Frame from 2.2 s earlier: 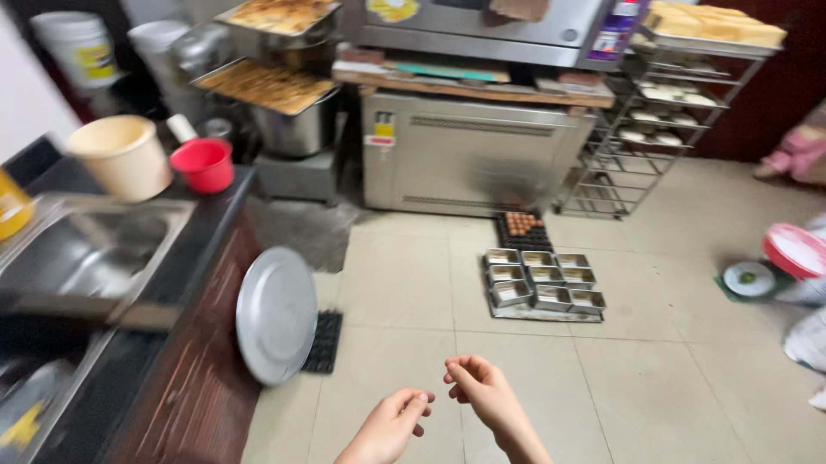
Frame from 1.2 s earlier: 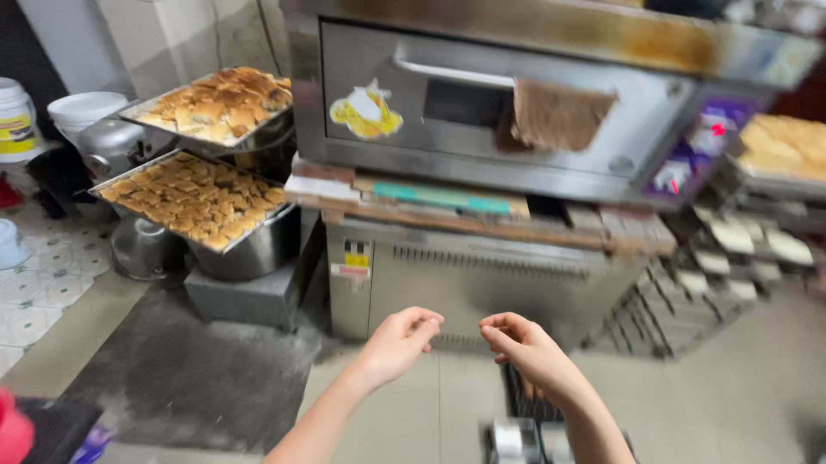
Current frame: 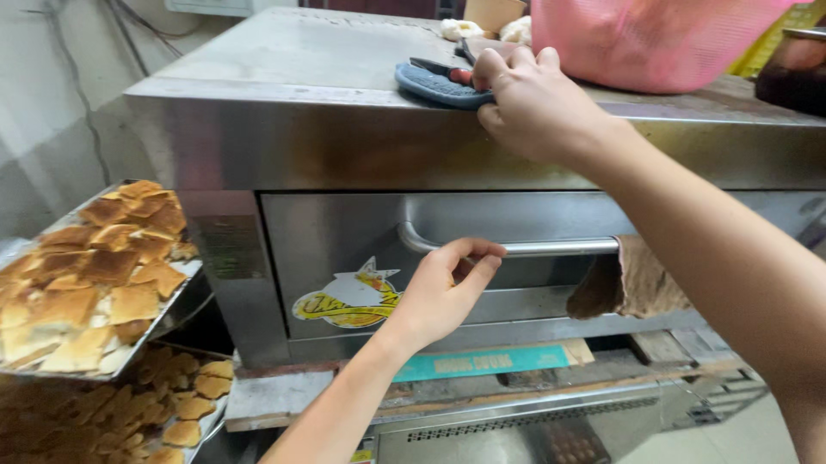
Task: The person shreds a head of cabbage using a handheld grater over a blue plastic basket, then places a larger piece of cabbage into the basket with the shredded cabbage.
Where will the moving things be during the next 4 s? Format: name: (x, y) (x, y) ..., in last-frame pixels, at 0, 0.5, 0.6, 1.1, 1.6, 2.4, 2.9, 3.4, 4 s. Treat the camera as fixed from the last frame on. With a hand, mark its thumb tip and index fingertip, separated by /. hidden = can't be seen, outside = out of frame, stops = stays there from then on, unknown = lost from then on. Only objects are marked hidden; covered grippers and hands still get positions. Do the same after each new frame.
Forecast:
blue pot holder: (441, 86) (546, 327) (562, 340) (669, 380) (604, 379) (469, 154) (459, 279) (486, 360) outside
red and black pliers: (454, 73) (547, 298) (557, 312) (637, 319) (643, 452) (774, 456) outside (651, 308) (475, 216)
steel oven door with handle: (529, 268) (529, 268) (529, 268) (529, 268) (529, 268) (531, 195) (562, 233) (568, 263) (788, 261)
left hand: (495, 265)/(500, 257) (479, 264)/(540, 267) (489, 286)/(550, 288) (617, 359)/(626, 340) (589, 359)/(587, 347) (458, 136)/(464, 143) (446, 264)/(448, 253) (476, 340)/(468, 328) outside/(434, 432)
right hand: (487, 115)/(483, 80) (565, 381)/(569, 360) (583, 410)/(585, 380) (650, 420)/(660, 387) outside/(626, 463) outside outside (665, 337)/(617, 308) (475, 218)/(473, 208)

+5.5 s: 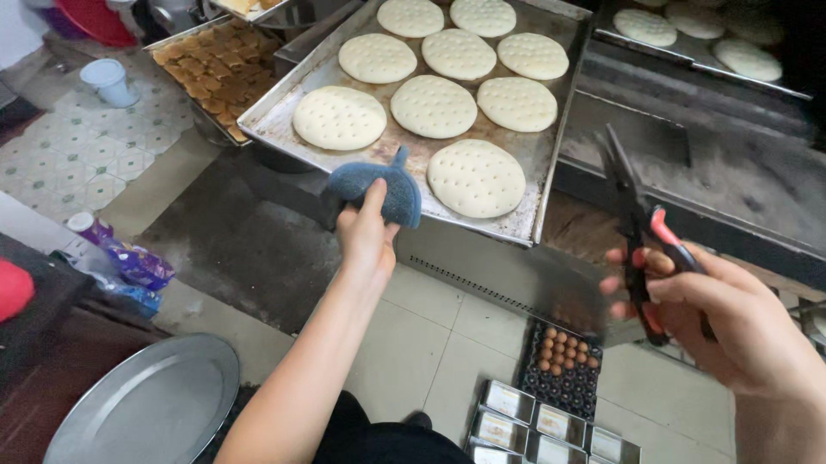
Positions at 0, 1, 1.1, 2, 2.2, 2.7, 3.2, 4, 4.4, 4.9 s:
blue pot holder: (376, 191) (256, 382) (263, 399) outside outside outside outside outside (824, 424) outside
red and black pliers: (641, 232) (556, 348) (578, 403) outside outside outside outside outside outside outside
baking tray with nine flatbreads: (436, 90) (314, 299) (330, 340) hidden outside outside outside outside outside outside
left hand: (380, 184)/(380, 179) (261, 386)/(263, 368) (267, 404)/(269, 385) outside outside outside outside outside (822, 416)/(825, 417) outside
right hand: (647, 290)/(615, 263) (548, 403)/(562, 397) (569, 461)/(583, 449) outside outside outside outside outside outside outside

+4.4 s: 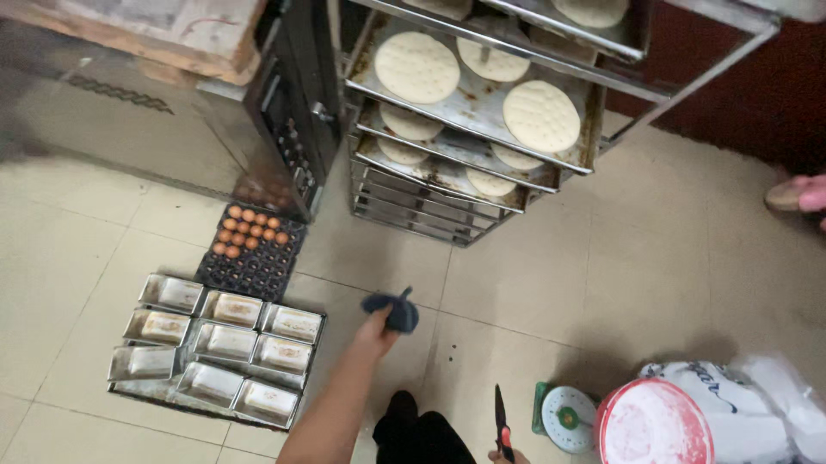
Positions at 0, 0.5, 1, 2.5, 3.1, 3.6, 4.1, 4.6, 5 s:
blue pot holder: (391, 311) outside outside outside outside outside outside outside outside
red and black pliers: (502, 432) (223, 420) outside outside outside outside outside hidden outside
left hand: (387, 303)/(396, 303) outside outside outside outside outside outside outside outside
right hand: (505, 449)/(500, 442) outside/(222, 439) outside outside outside outside outside unknown

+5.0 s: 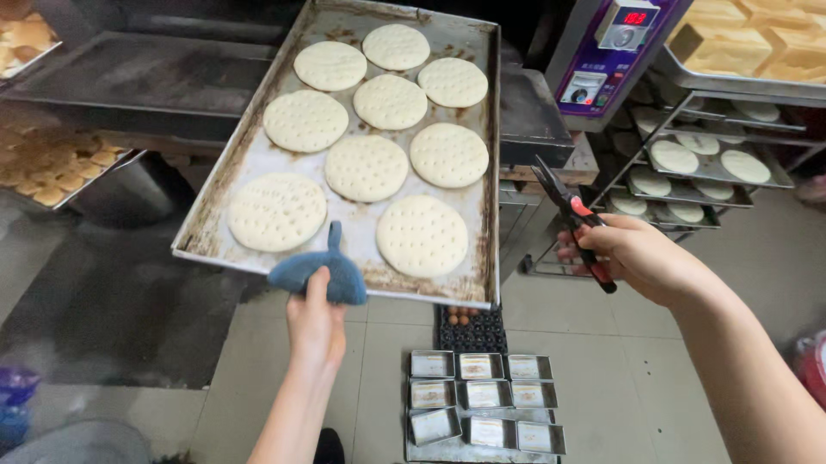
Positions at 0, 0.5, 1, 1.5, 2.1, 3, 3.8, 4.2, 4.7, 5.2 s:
blue pot holder: (319, 275) (335, 422) outside outside outside (657, 340) (688, 276) (798, 371) outside outside
red and black pliers: (573, 217) (525, 245) (608, 353) outside outside (758, 290) (734, 287) (784, 351) outside outside
baking tray with nine flatbreads: (372, 148) (377, 237) (439, 303) (693, 438) (761, 410) (642, 276) (641, 243) stops
left hand: (322, 272)/(321, 265) (331, 407)/(325, 395) outside/(350, 457) outside outside (635, 342)/(628, 338) (663, 282)/(662, 279) (743, 387)/(725, 366) outside outside
right hand: (584, 234)/(563, 232) (545, 271)/(551, 271) (631, 400)/(637, 400) outside outside (759, 304)/(757, 303) (744, 296)/(737, 296) (787, 361)/(761, 348) outside outside

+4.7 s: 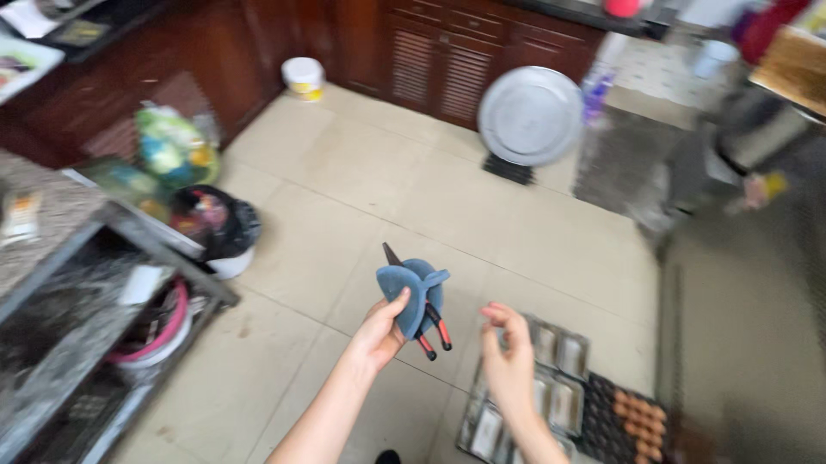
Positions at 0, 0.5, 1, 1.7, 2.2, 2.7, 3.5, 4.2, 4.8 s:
blue pot holder: (412, 295) (343, 150) (270, 56) outside outside outside hidden hidden hidden
red and black pliers: (423, 316) (354, 168) (280, 76) outside outside outside hidden hidden hidden
baking tray with four flatbreads: hidden outside outside outside outside outside (392, 20) (498, 26) outside
left hand: (405, 291)/(417, 288) (338, 162)/(348, 162) (273, 74)/(277, 77) outside outside outside outside outside outside
right hand: (484, 327)/(484, 312) (419, 151)/(410, 150) (341, 47)/(335, 48) outside outside outside (386, 4)/(388, 6) outside outside

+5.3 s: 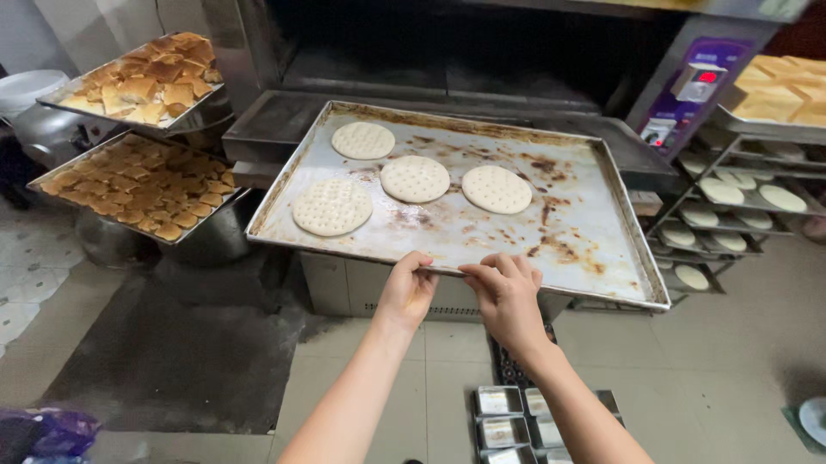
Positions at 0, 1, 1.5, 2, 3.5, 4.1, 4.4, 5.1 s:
steel oven door with handle: (445, 119) (445, 119) (445, 119) (445, 119) (453, 75) (436, 76) (436, 76) hidden
baking tray with four flatbreads: (458, 200) (439, 75) (439, 57) (428, 39) hidden hidden hidden hidden
left hand: (427, 255)/(421, 252) (387, 114)/(393, 112) (392, 80)/(393, 76) (404, 116)/(411, 112) (409, 46)/(407, 43) (441, 136)/(447, 140) (538, 255)/(548, 263) outside
right hand: (467, 280)/(463, 270) (467, 116)/(464, 113) (454, 84)/(451, 82) (425, 81)/(425, 79) (471, 46)/(462, 52) (478, 167)/(466, 174) (614, 342)/(603, 337) outside

